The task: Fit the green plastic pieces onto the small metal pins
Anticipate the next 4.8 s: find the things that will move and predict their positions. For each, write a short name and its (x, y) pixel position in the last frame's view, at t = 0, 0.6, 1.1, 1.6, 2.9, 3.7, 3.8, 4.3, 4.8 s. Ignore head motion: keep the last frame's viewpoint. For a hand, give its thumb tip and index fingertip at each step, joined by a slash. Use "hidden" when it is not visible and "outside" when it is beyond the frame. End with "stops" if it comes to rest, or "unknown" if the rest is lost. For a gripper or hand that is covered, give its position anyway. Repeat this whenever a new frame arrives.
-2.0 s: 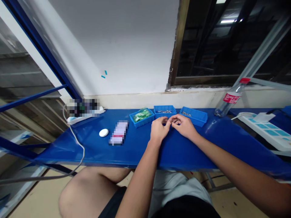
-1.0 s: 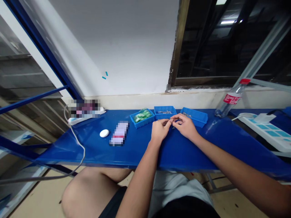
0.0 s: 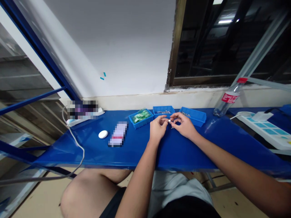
small metal pin: (170, 121) (183, 113) hidden hidden hidden hidden hidden hidden hidden
small metal pin: (172, 128) (172, 128) (168, 128) (169, 121) stops
left hand: (167, 122)/(168, 116) (163, 126)/(168, 125) (163, 125)/(167, 123) (167, 122)/(170, 120) (168, 124)/(170, 121) (170, 122)/(172, 121) (171, 122)/(173, 122) (167, 124)/(170, 121) (168, 123)/(171, 122)
right hand: (170, 122)/(171, 118) (186, 114)/(185, 114) (170, 130)/(168, 130) (173, 124)/(168, 121) (171, 123)/(169, 123) (171, 123)/(170, 121) stops

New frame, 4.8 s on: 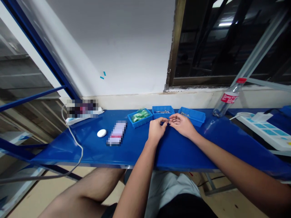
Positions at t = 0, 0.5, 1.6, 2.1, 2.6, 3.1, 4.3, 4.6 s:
small metal pin: (169, 121) (168, 120) (181, 111) hidden hidden hidden hidden hidden
left hand: (167, 122)/(170, 121) (168, 120)/(170, 120) (157, 120)/(160, 114) (157, 120)/(160, 114) (159, 120)/(161, 115) (160, 120)/(162, 117) (165, 119)/(166, 115) (167, 120)/(166, 114)
right hand: (169, 123)/(170, 119) (168, 122)/(167, 120) (182, 113)/(180, 112) (170, 123)/(163, 121) (168, 123)/(164, 123) (171, 121)/(164, 119) (169, 121)/(166, 119) (168, 122)/(166, 121)

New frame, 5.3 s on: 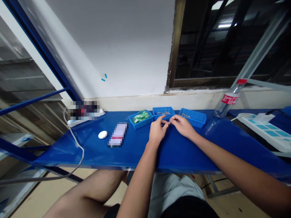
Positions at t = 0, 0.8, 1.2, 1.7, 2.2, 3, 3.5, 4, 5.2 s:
small metal pin: (169, 122) (157, 117) (157, 118) (168, 121) (165, 120) (166, 120) (168, 122) (170, 121) hidden
left hand: (169, 124)/(168, 116) (153, 114)/(157, 114) (154, 114)/(158, 114) (167, 121)/(169, 122) (165, 121)/(167, 119) (168, 120)/(168, 117) (168, 122)/(166, 114) (168, 122)/(168, 115) (160, 125)/(163, 120)
right hand: (171, 120)/(170, 123) (167, 118)/(167, 121) (172, 125)/(168, 124) (168, 123)/(169, 119) (171, 119)/(170, 116) (172, 123)/(170, 118) (169, 123)/(168, 122) (170, 119)/(170, 123) (167, 124)/(162, 123)

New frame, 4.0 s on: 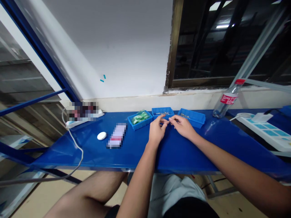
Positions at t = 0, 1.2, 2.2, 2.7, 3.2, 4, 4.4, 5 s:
small metal pin: (169, 121) hidden hidden (164, 120) (164, 122) (165, 121) (154, 117) (154, 118)
left hand: (168, 123)/(167, 116) (159, 125)/(163, 121) (162, 124)/(163, 120) (164, 121)/(166, 119) (164, 120)/(162, 118) (166, 119)/(158, 111) (158, 116)/(154, 113) (157, 117)/(155, 113)
right hand: (170, 119)/(169, 123) (166, 124)/(162, 123) (168, 122)/(165, 122) (167, 121)/(166, 121) (166, 124)/(165, 124) (166, 123)/(164, 124) (167, 114)/(168, 119) (165, 128)/(162, 129)

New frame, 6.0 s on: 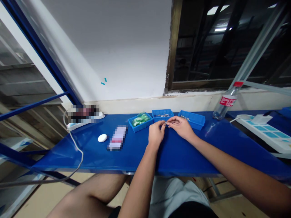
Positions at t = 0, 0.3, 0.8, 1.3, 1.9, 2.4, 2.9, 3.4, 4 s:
small metal pin: (166, 122) (166, 123) (167, 123) (167, 124) (167, 124) (166, 124) (180, 113) hidden hidden
left hand: (165, 124)/(168, 122) (165, 125)/(168, 122) (168, 124)/(169, 124) (165, 127)/(168, 124) (167, 125)/(168, 124) (164, 127)/(167, 123) (164, 128)/(167, 125) (161, 129)/(167, 127) (158, 119)/(162, 121)
right hand: (167, 124)/(169, 122) (167, 125)/(167, 122) (169, 125)/(167, 123) (167, 125)/(167, 123) (168, 125)/(167, 124) (167, 127)/(168, 124) (181, 116)/(178, 114) (183, 117)/(182, 118) (164, 134)/(158, 130)

